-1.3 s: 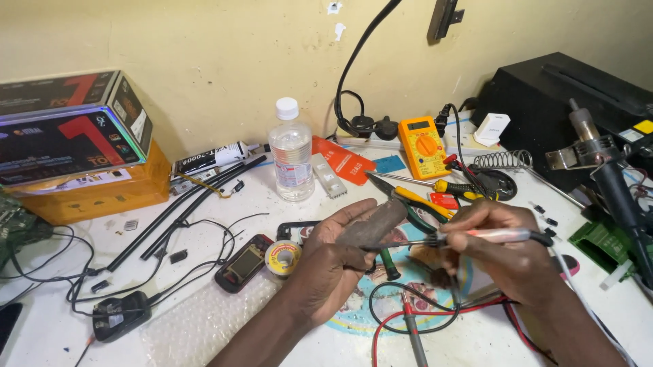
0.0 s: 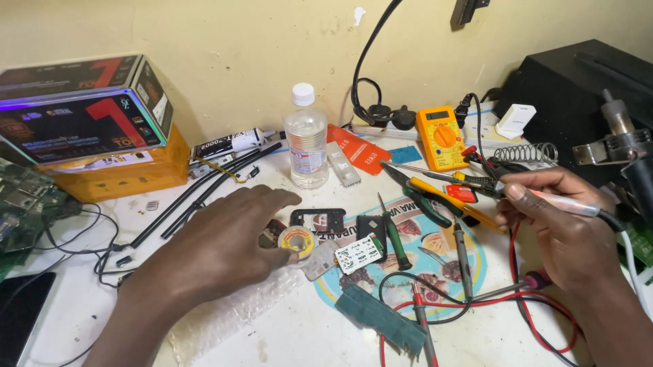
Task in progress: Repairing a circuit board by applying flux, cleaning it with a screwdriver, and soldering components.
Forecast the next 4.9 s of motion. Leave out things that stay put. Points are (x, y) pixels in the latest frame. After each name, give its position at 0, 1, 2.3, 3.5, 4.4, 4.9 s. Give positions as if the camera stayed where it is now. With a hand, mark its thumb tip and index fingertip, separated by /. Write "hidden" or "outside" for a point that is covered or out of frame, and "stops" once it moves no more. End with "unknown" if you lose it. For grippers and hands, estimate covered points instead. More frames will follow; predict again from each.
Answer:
soldering iron with translucent handle: (531, 197) (459, 243) (422, 248) (514, 225) (483, 249) (479, 248)
yellow solder wire spool: (296, 242) (360, 249) (339, 236) (343, 242) stops
small green and white circuit board: (358, 254) hidden (375, 245) (363, 233) stops
left hand: (297, 254)/(302, 204) (401, 269)/(390, 258) (367, 241)/(361, 246) (375, 242)/(366, 244) (367, 243)/(359, 245) (366, 242)/(359, 245)
right hand: (510, 191)/(508, 183) (406, 260)/(410, 222) (378, 261)/(384, 224) (494, 218)/(476, 207) (480, 247)/(461, 231) (474, 247)/(455, 233)

